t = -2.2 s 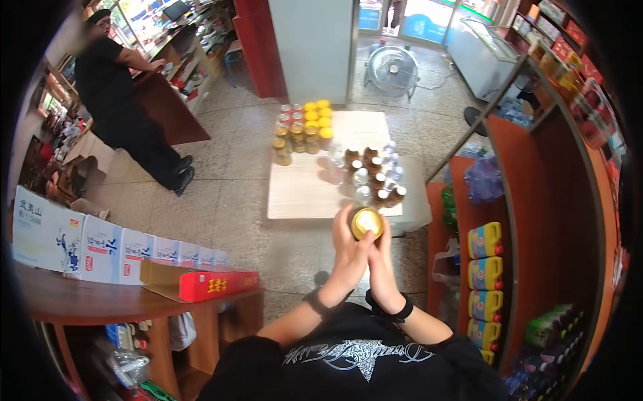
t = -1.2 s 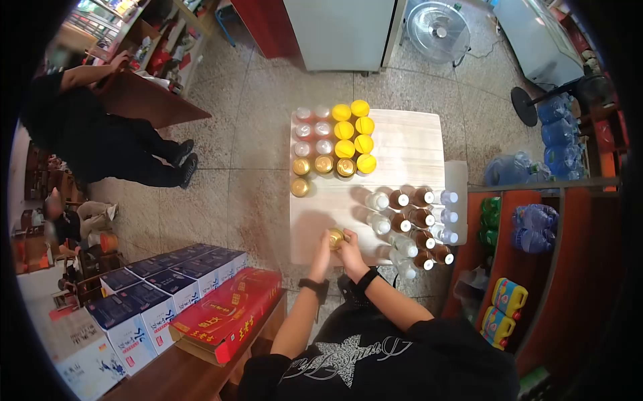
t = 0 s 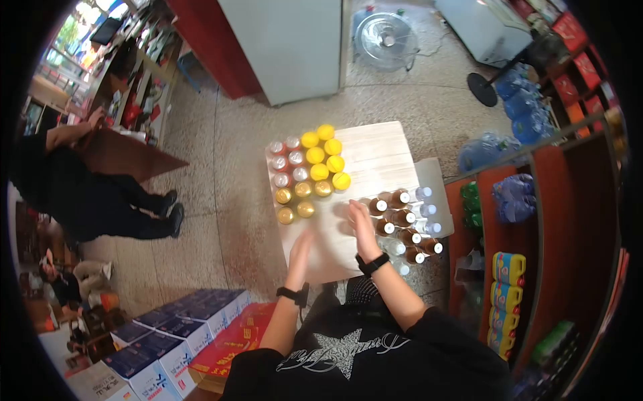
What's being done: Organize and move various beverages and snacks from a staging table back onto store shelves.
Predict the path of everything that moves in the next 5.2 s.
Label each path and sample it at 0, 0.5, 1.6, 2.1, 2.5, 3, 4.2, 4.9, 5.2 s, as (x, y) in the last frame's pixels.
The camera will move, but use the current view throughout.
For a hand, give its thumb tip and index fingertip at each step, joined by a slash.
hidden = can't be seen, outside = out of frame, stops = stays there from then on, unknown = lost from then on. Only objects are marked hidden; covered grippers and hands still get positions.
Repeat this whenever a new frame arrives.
coconut juice carton: hidden hidden hidden hidden hidden hidden hidden (366, 395) (346, 360)
left hand: (308, 235)/(307, 227) (345, 281)/(351, 264) outside/(495, 392) outside unknown
right hand: (355, 205)/(351, 199) (462, 306)/(458, 293) outside unknown

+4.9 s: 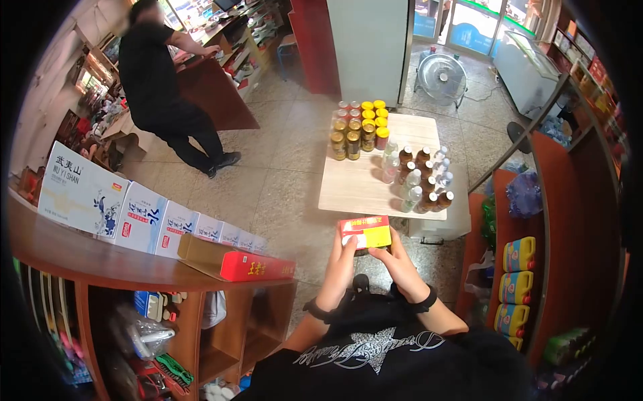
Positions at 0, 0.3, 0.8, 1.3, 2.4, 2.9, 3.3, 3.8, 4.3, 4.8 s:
coconut juice carton: (364, 235) (354, 207) (358, 170) (340, 163) (338, 153) stops
left hand: (354, 234)/(346, 219) (343, 198)/(344, 193) (351, 147)/(358, 152) (336, 149)/(341, 150) (388, 135)/(392, 136) (527, 268)/(528, 271) (556, 380)/(559, 370) unknown
right hand: (373, 246)/(382, 220) (361, 207)/(364, 193) (359, 162)/(361, 164) (344, 160)/(346, 160) (455, 156)/(458, 157) (507, 381)/(514, 388) unknown

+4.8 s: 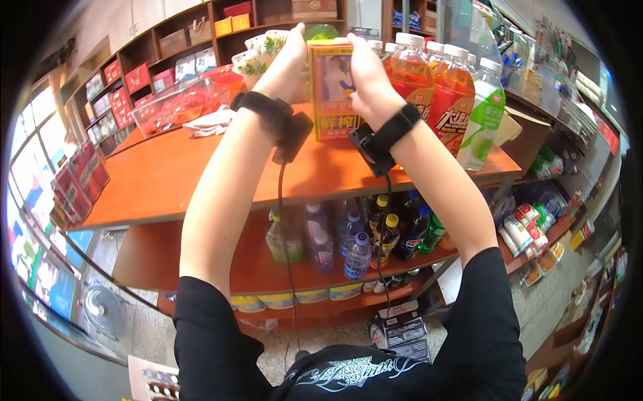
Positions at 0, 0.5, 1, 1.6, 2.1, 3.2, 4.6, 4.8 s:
coconut juice carton: (334, 90) (247, 123) (69, 318) outside outside outside outside outside
left hand: (309, 18)/(316, 42) (214, 64)/(252, 65) unknown
right hand: (349, 35)/(327, 40) (284, 83)/(265, 76) (67, 329)/(51, 316) unknown

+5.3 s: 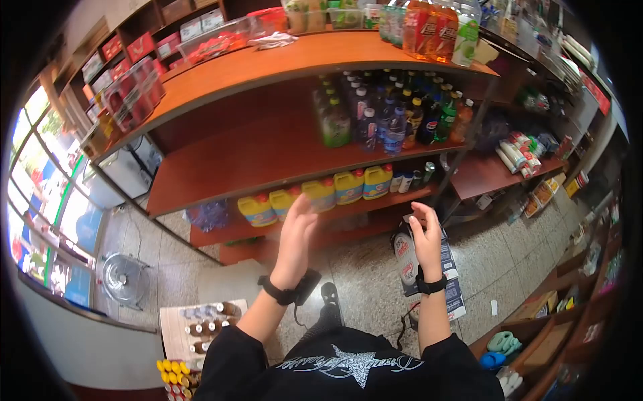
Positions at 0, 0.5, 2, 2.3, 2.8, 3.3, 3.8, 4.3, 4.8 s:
large iced tea bottle with red label: (417, 28) (417, 28) (422, 20) (398, 14) (197, 219) (262, 389) outside (218, 384) (202, 382)
left hand: (308, 212)/(304, 193) (351, 78)/(361, 72) (421, 7)/(420, 11) (417, 15)/(378, 6) (214, 242)/(165, 225) outside/(243, 395) outside (210, 389)/(216, 384) (196, 383)/(198, 382)
right hand: (412, 214)/(414, 202) (437, 78)/(439, 64) (438, 28)/(427, 22) (422, 36)/(403, 21) (259, 212)/(216, 198) (258, 378)/(254, 375) outside/(245, 400) (214, 388)/(221, 379) (199, 384)/(202, 375)

